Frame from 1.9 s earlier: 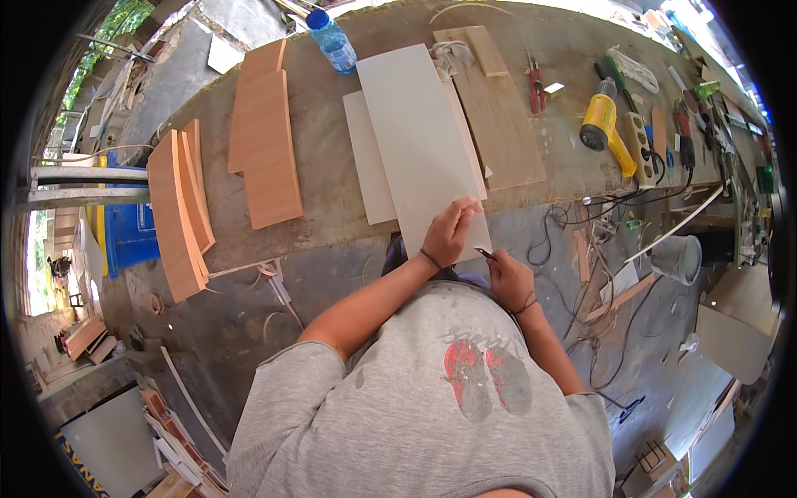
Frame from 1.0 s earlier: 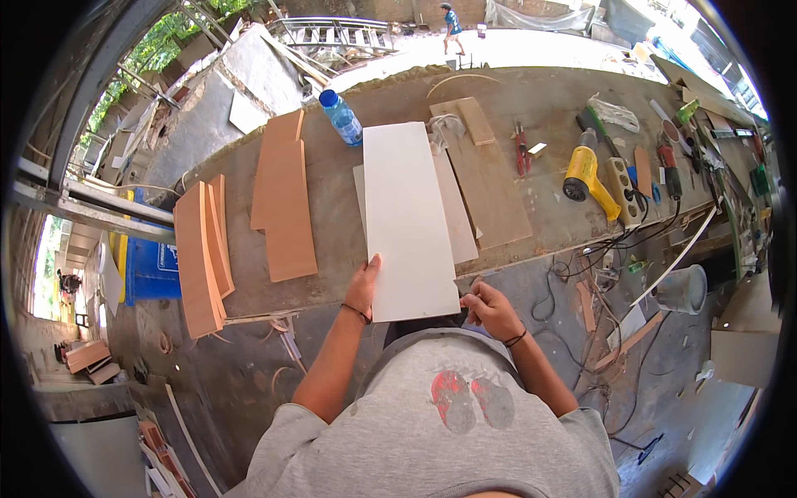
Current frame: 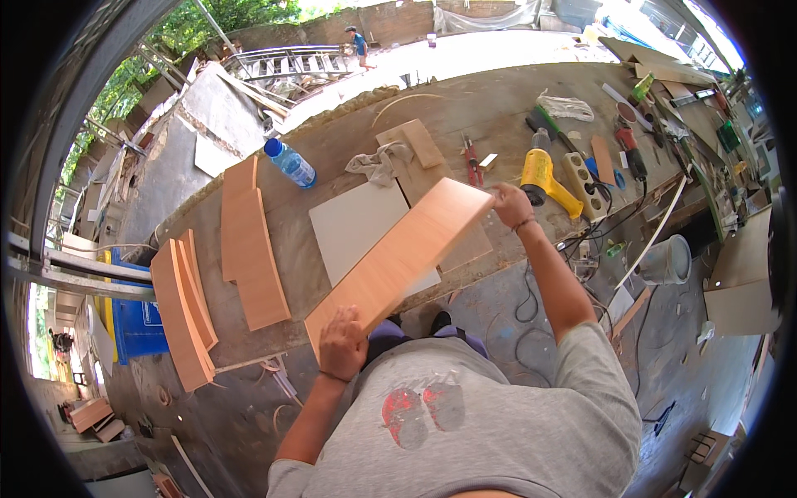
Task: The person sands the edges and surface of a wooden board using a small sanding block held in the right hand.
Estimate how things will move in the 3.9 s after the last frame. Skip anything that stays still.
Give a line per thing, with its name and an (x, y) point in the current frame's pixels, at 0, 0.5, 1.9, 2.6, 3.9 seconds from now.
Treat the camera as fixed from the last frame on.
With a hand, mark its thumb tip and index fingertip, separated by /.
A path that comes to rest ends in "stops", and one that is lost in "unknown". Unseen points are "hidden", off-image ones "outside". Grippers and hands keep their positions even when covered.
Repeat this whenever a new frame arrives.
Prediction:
wood-veneer board with white underside: (401, 261) (401, 267) (427, 279) hidden hidden
small pale sanding block: (488, 161) (492, 159) (523, 283) (530, 275) (505, 286)
left hand: (361, 333)/(358, 322) (381, 334)/(369, 304) (415, 284)/(417, 253) unknown
right hand: (496, 196)/(495, 187) (488, 167)/(489, 158) (532, 283)/(536, 277) (538, 274)/(546, 276) (513, 286)/(521, 286)

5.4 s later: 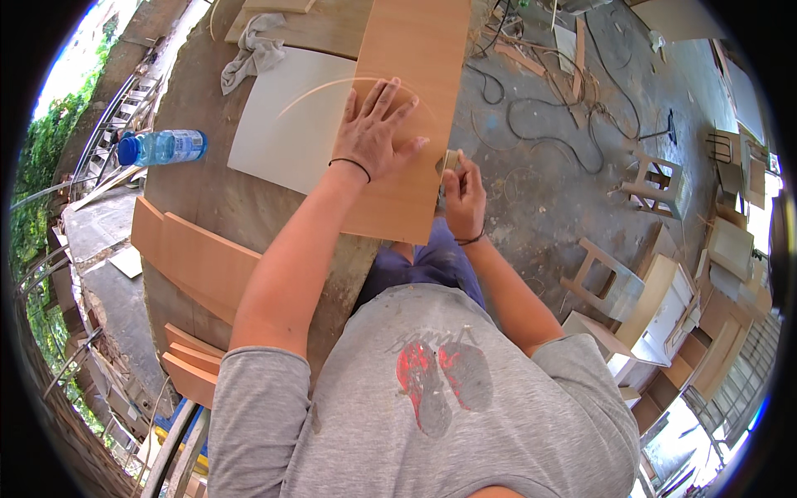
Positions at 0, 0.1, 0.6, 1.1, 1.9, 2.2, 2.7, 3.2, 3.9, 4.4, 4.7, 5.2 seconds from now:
wood-veneer board with white underside: hidden (405, 107) (407, 116) (405, 106) (344, 127) (344, 135) (345, 134) (347, 138) (347, 138) (348, 136) (348, 141) (360, 135)
small pale sanding block: (452, 161) (448, 177) (434, 226) (455, 221) (476, 142) (466, 140) (485, 159) (448, 221) (469, 184) (473, 206) (501, 157) (499, 96)
right hand: (447, 172)/(458, 155) (444, 188)/(454, 169) (426, 241)/(438, 219) (454, 231)/(459, 211) (486, 142)/(476, 132) (471, 141)/(456, 132) (483, 159)/(489, 147) (439, 226)/(448, 210) (461, 191)/(468, 175) (463, 206)/(472, 195) (492, 155)/(497, 149) (486, 93)/(493, 88)

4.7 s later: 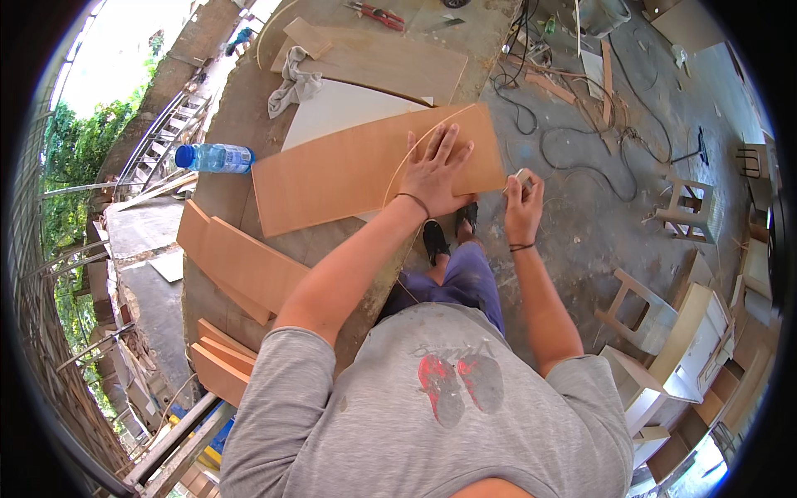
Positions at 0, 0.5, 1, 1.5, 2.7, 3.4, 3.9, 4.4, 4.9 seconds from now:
wood-veneer board with white underside: (380, 166) (390, 160) (390, 160) (391, 154) (422, 144) (418, 142) (414, 139) (410, 144) (416, 148)
small pale sanding block: (522, 181) (519, 122) (527, 136) (498, 140) (472, 141) (459, 228) (490, 219) (498, 204) (467, 205)
curled strip of edge banding: hidden hidden hidden hidden hidden (397, 168) (397, 168) (415, 223) (369, 133)
left hand: (474, 202)/(474, 150) (446, 183)/(448, 136) (452, 175)/(452, 138) (449, 164)/(446, 132) (448, 118)/(442, 92) (447, 131)/(441, 105) (441, 169)/(429, 127) (451, 296)/(469, 280) (439, 166)/(438, 135)
right hand: (512, 178)/(518, 173) (506, 119)/(513, 115) (515, 128)/(525, 128) (486, 135)/(501, 133) (462, 144)/(473, 132) (452, 237)/(462, 217) (488, 220)/(494, 205) (496, 204)/(498, 189) (457, 213)/(466, 193)

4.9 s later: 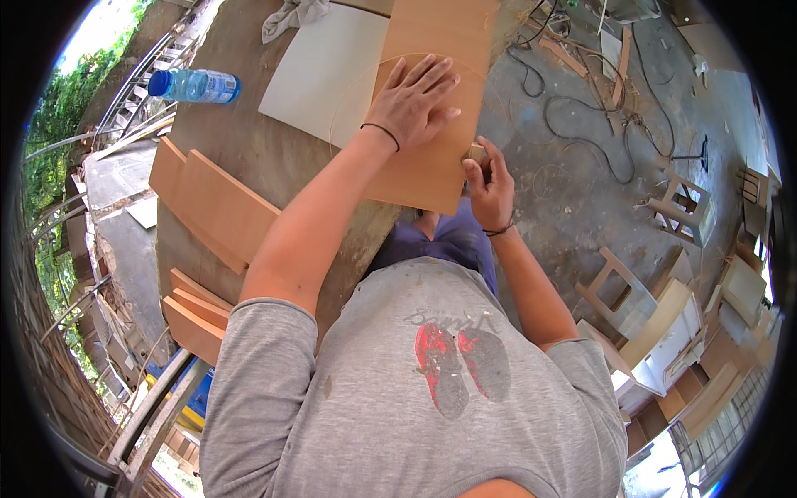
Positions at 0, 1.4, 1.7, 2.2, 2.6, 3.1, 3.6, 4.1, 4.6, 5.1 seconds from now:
wood-veneer board with white underside: (428, 87) (401, 93) (408, 93) (382, 94) (382, 91) (384, 95) (384, 81) (387, 82) (397, 89) (401, 91)
small pale sanding block: (477, 156) (509, 166) (509, 163) (518, 123) (525, 130) (494, 172) (515, 118) (507, 155) (537, 113) (553, 130)
left hand: (452, 110)/(455, 77) (453, 120)/(441, 84) (485, 144)/(484, 125) (473, 111)/(469, 98) (470, 101)/(466, 90) (468, 98)/(466, 88) (461, 104)/(471, 75) (465, 107)/(473, 78) (477, 96)/(470, 58) (466, 108)/(469, 69)
right hand: (466, 163)/(476, 143) (511, 168)/(511, 147) (508, 168)/(506, 149) (518, 127)/(521, 114) (521, 131)/(528, 121) (489, 171)/(499, 161) (512, 121)/(519, 110) (502, 157)/(511, 144) (538, 114)/(539, 103) (543, 122)/(549, 121)

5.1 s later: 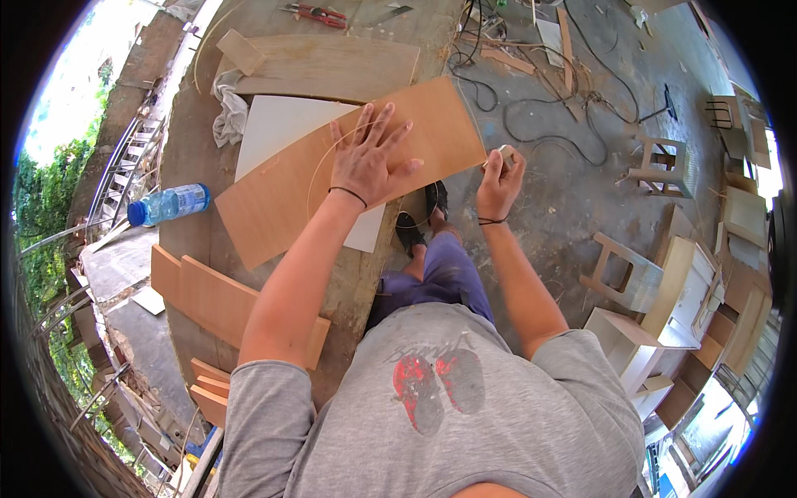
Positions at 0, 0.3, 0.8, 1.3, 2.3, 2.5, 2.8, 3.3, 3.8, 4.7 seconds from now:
small pale sanding block: (506, 154) (508, 161) (500, 166) (454, 180) (482, 166) (483, 151) (508, 106) (363, 15) (349, 8) (349, 8)
thin metal blade: (396, 12) (396, 12) (396, 12) (396, 12) (396, 12) (396, 12) (396, 12) (390, 23) (386, 32) (464, 47)
curled strip of edge banding: (330, 149) (330, 149) (330, 149) (330, 149) (330, 149) (330, 149) (330, 149) (302, 177) (277, 206) (325, 271)
left hand: (414, 164)/(408, 124) (408, 158)/(403, 121) (398, 148)/(398, 119) (387, 139)/(386, 113) (430, 137)/(406, 110) (411, 118)/(392, 96) (407, 112)/(393, 88) (344, 103)/(336, 102) (306, 197)/(304, 205) (388, 280)/(348, 267)
right hand: (493, 152)/(500, 147) (497, 157)/(506, 155) (486, 158)/(498, 160) (444, 170)/(464, 170) (492, 155)/(488, 150) (488, 142)/(487, 135) (508, 102)/(508, 95) (381, 15)/(381, 2) (393, 34)/(382, 28) (470, 45)/(470, 43)

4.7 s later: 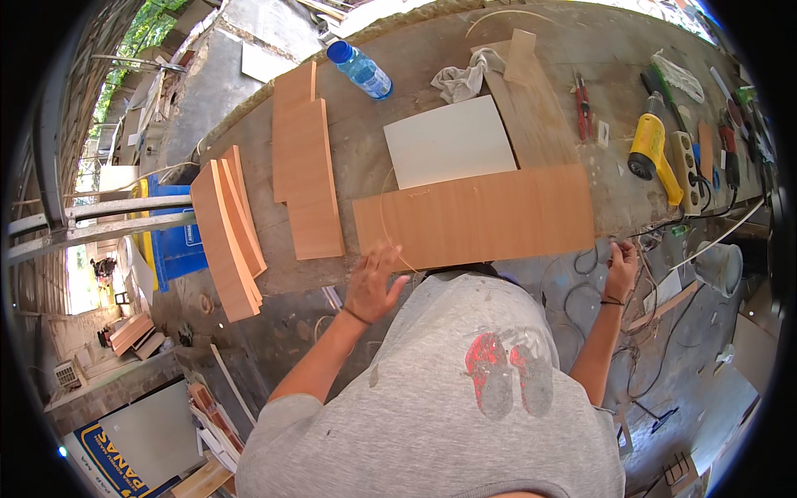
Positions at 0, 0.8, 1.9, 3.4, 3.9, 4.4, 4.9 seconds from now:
wood-veneer board with white underside: (476, 217) (494, 215) stops
thin metal blade: (613, 240) (594, 262) hidden hidden (556, 245) (609, 239) (566, 245)
left hand: (404, 281)/(398, 246) (453, 221)/(446, 196) (492, 197)/(486, 163) stops
right hand: (616, 243)/(618, 241) (588, 268)/(588, 259) (554, 260)/(558, 253) (594, 257)/(598, 249) (565, 255)/(565, 247) (589, 253)/(589, 250) (573, 255)/(575, 251)

